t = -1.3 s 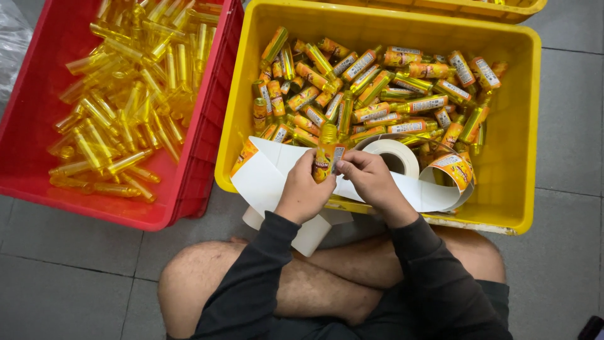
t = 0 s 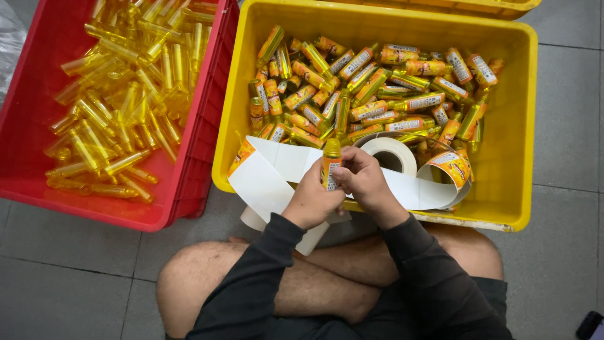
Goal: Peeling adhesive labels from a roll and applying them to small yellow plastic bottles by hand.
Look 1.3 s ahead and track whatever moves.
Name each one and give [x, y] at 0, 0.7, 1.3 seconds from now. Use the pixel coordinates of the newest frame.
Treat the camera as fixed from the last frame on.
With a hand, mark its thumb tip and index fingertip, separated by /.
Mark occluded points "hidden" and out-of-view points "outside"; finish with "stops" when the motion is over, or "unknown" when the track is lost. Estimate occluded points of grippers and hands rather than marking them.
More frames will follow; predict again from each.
small yellow bottle with orange label: [331, 164] [331, 163] [333, 92]
left hand: [338, 194]/[342, 170] [343, 188]/[340, 169] [272, 160]/[243, 138]
right hand: [331, 169]/[334, 164] [337, 162]/[326, 153] [331, 165]/[350, 133]

